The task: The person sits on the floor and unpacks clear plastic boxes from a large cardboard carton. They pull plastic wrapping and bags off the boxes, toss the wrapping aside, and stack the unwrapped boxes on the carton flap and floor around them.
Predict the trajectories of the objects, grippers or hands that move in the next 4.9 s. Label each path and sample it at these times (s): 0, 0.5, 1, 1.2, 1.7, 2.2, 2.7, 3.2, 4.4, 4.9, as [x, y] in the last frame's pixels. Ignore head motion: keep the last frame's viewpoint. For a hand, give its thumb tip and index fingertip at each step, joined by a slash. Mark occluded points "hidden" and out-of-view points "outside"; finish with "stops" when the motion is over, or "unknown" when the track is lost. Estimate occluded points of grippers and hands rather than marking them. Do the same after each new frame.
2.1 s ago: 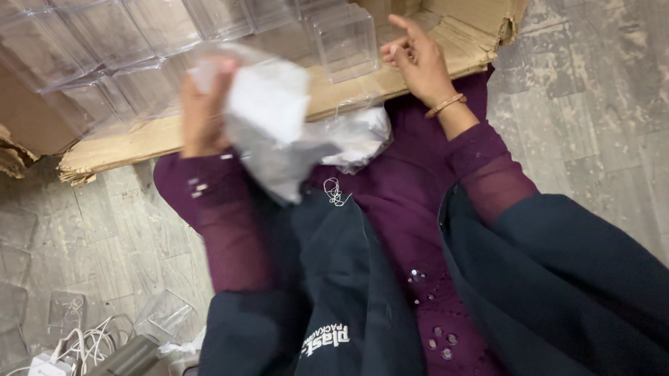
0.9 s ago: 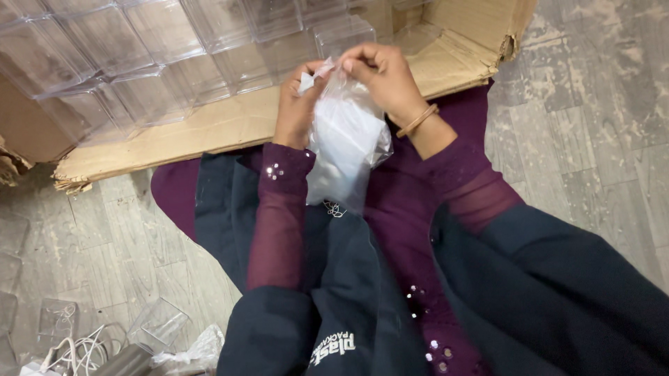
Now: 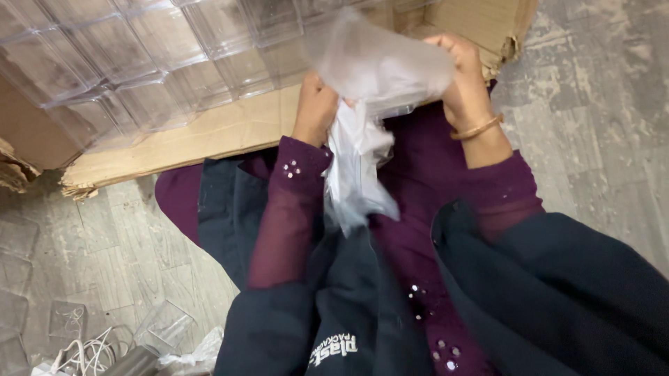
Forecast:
bunch of white plastic bags: [355, 167] [314, 138] [372, 131] [374, 129] [373, 126] [362, 144] [343, 138] [361, 191] [321, 120] [327, 161]
thin clear plastic bag: [378, 65] [403, 135] [516, 168] [562, 27] hidden hidden hidden hidden hidden hidden
thin clear plastic bag: hidden hidden hidden hidden [378, 89] [366, 96] [374, 70] [432, 103] outside hidden
clear plastic box: [339, 42] [339, 42] [339, 42] [339, 42] [339, 42] [339, 42] [339, 42] [339, 42] [339, 42] [301, 63]
left hand: [341, 73]/[348, 71] [386, 65]/[383, 56] [363, 57]/[366, 48] [362, 59]/[371, 49] [367, 60]/[372, 59] [323, 67]/[331, 75] [315, 55]/[311, 44] [363, 97]/[365, 90] [263, 33]/[278, 33] [291, 79]/[273, 72]
right hand: [421, 67]/[418, 61] [442, 84]/[402, 86] [525, 117]/[526, 127] [594, 44]/[582, 42] [389, 65]/[386, 61] [396, 46]/[396, 68] [363, 39]/[354, 18] [446, 92]/[430, 81] outside outside

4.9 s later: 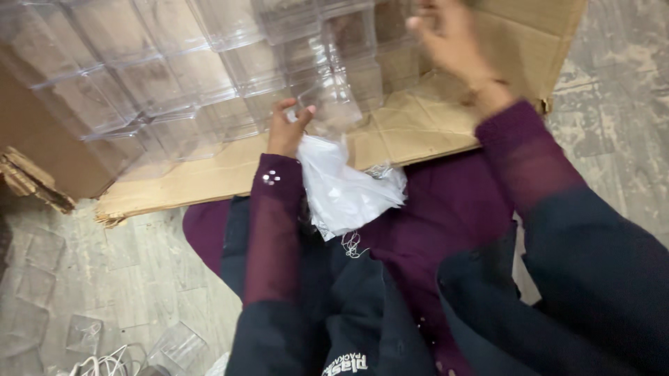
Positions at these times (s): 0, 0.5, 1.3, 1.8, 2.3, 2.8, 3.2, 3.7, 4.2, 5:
bunch of white plastic bags: [343, 188] [346, 187] [326, 166] [322, 159] [309, 164] [330, 197] [350, 207] [341, 207] [344, 211] [346, 216]
clear plastic box: hidden hidden [450, 46] [430, 76] [410, 85] [441, 71] [362, 116] [367, 120] [375, 121] [372, 124]
clear plastic box: [326, 99] [330, 106] [325, 107] [326, 110] [327, 113] [328, 117] [326, 117] [323, 118] stops
left hand: [313, 108]/[296, 100] [318, 102]/[305, 95] [294, 68]/[281, 58] [305, 61]/[287, 42] [288, 65]/[268, 61] [316, 123]/[299, 119] [337, 117]/[335, 81] [329, 106]/[355, 90] [340, 110]/[358, 92] [348, 114]/[362, 99]
right hand: [411, 19]/outside outside [433, 40]/outside [435, 63]/[458, 49] [415, 78]/[431, 69] [447, 54]/[452, 48] [379, 91]/[369, 92] [373, 137]/[385, 87] [387, 153]/[385, 60] [390, 163]/[374, 77]

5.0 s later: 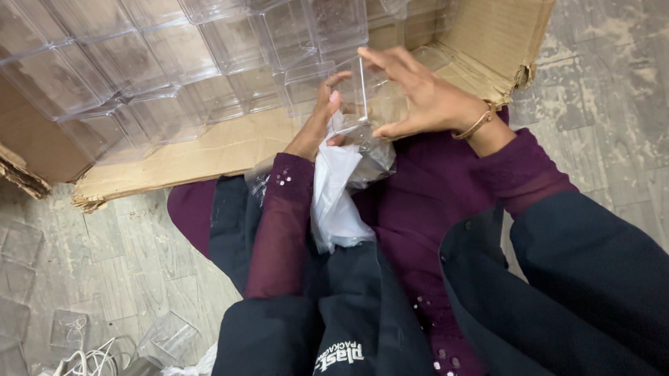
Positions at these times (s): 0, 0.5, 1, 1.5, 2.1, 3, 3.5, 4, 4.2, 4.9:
bunch of white plastic bags: [337, 196] [338, 198] [350, 185] [353, 187] [312, 181] [331, 183] [327, 183] [320, 173] [329, 180] [320, 177]
clear plastic box: outside outside outside outside outside hidden hidden outside [349, 96] [333, 88]
clear plastic box: [306, 92] [306, 92] [306, 92] [306, 92] [293, 106] [309, 105] [308, 106] [295, 94] stops
left hand: [335, 91]/[349, 77] [335, 92]/[351, 83] [371, 130]/[345, 57] [376, 128]/[355, 64] [285, 119]/[262, 100] [311, 121]/[287, 106] [303, 125]/[272, 100] [301, 93]/[314, 71] [302, 96]/[338, 67] [283, 93]/[327, 70]
right hand: [379, 140]/[361, 51] [380, 143]/[364, 56] [385, 138]/[368, 58] [381, 143]/[367, 64] [370, 91]/[388, 51] [426, 54]/[434, 30] [448, 8]/outside outside [379, 68]/[373, 64] [464, 40]/[453, 40]

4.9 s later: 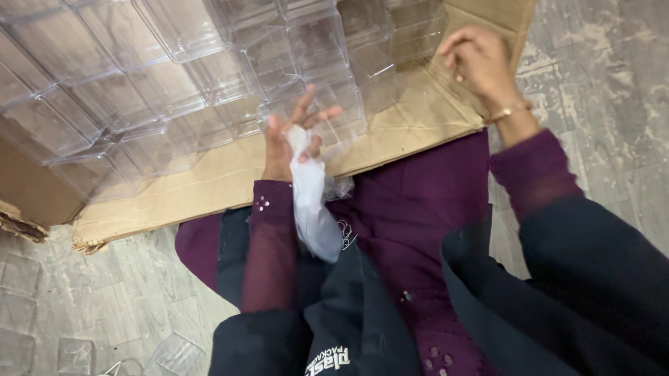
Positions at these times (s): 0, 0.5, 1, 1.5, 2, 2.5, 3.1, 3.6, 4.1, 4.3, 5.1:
bunch of white plastic bags: [311, 196] [317, 194] [317, 194] [319, 197] [318, 197] [318, 196] [317, 195] [319, 201] [320, 203] [321, 203] [230, 211]
clear plastic box: [319, 117] [317, 115] [316, 114] [314, 115] [314, 114] [313, 112] [317, 114] [330, 127] [333, 134] [331, 135] [388, 76]
clear plastic box half: hidden [388, 111] [388, 111] [388, 111] [388, 111] [388, 111] [405, 87] [353, 134] [349, 141] [347, 141] hidden
left hand: [270, 120]/[313, 90] [266, 111]/[309, 86] [266, 110]/[309, 85] [266, 111]/[310, 87] [266, 112]/[310, 86] [265, 108]/[309, 84] [269, 105]/[314, 85] [301, 110]/[340, 105] [306, 115]/[336, 112] [308, 116]/[336, 114] [158, 155]/[147, 144]
right hand: [445, 54]/[435, 52] [397, 70]/[384, 48] [399, 63]/[373, 54] [395, 76]/[371, 49] [396, 77]/[380, 52] [389, 67]/[376, 45] [408, 56]/[411, 50] [354, 159]/[348, 104] [358, 169]/[332, 93] [355, 175]/[330, 96] [393, 69]/[423, 24]

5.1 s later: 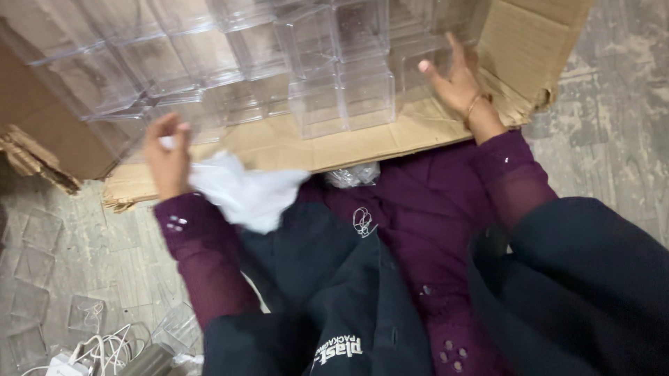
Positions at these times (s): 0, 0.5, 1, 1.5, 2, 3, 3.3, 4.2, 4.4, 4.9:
bunch of white plastic bags: [249, 190] [204, 177] [208, 185] [259, 183] [282, 191] [262, 226] [257, 192] [217, 195] [273, 203] [311, 223]
clear plastic box: hidden [204, 122] [205, 117] [438, 61] [428, 80] [433, 75] stops
clear plastic box: hidden [154, 130] [161, 128] [238, 111] [273, 111] [278, 113] stops
clear plastic box: hidden hidden hidden hidden hidden [230, 113] [228, 114] [193, 103] [275, 94] [338, 115]
left hand: [186, 127]/[177, 115] [143, 125]/[118, 121] [164, 138]/[143, 124] [246, 133]/[221, 97] [280, 125]/[249, 81] [242, 151]/[243, 135] [217, 125]/[209, 90] [185, 115]/[157, 101] [248, 121]/[226, 92] [269, 102]/[325, 88]
right hand: [427, 64]/[462, 22] [236, 112]/[232, 86] [218, 123]/[235, 88] [455, 71]/[466, 24] [435, 91]/[445, 44] [325, 58]/[294, 11] unknown

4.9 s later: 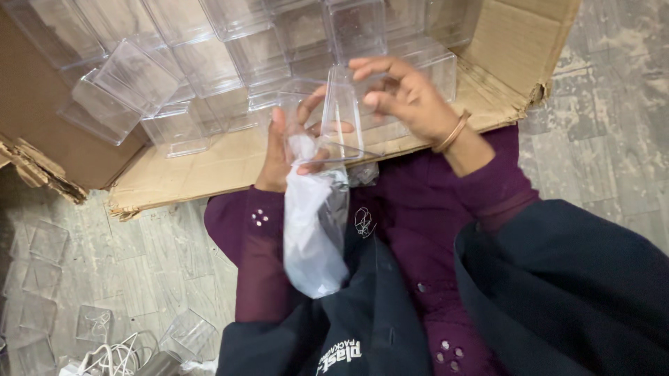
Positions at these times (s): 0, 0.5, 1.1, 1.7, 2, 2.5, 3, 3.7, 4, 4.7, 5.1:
bunch of white plastic bags: [314, 225] [327, 225] [332, 226] [246, 184] [273, 197] [313, 209] [239, 217] [206, 188] [205, 190] [268, 213] [226, 189]
clear plastic box: [337, 117] [352, 121] [360, 122] [446, 93] [438, 99] [437, 93] [437, 94] [439, 94] [439, 103] stops
clear plastic box: [176, 127] [176, 127] [176, 127] [181, 121] [213, 130] [212, 121] [208, 142] [278, 142] [278, 142] [283, 152] [279, 147]
left hand: [268, 107]/[323, 91] [301, 106]/[341, 100] [328, 107]/[351, 98] [205, 125]/[139, 134] [214, 127]/[166, 132] [289, 137]/[249, 113] [203, 144]/[174, 114] [156, 146]/[108, 115] [153, 150]/[119, 123] [275, 160]/[249, 125] [214, 103]/[196, 72]
right hand: [373, 100]/[367, 65] [371, 171]/[368, 71] [372, 174]/[364, 73] [438, 96]/[492, 59] [465, 69]/[477, 55] [475, 63]/[456, 50] [473, 60]/[452, 49] [483, 60]/[457, 53] [433, 30]/[437, 1] [377, 89]/[375, 51] [370, 47]/[374, 29]

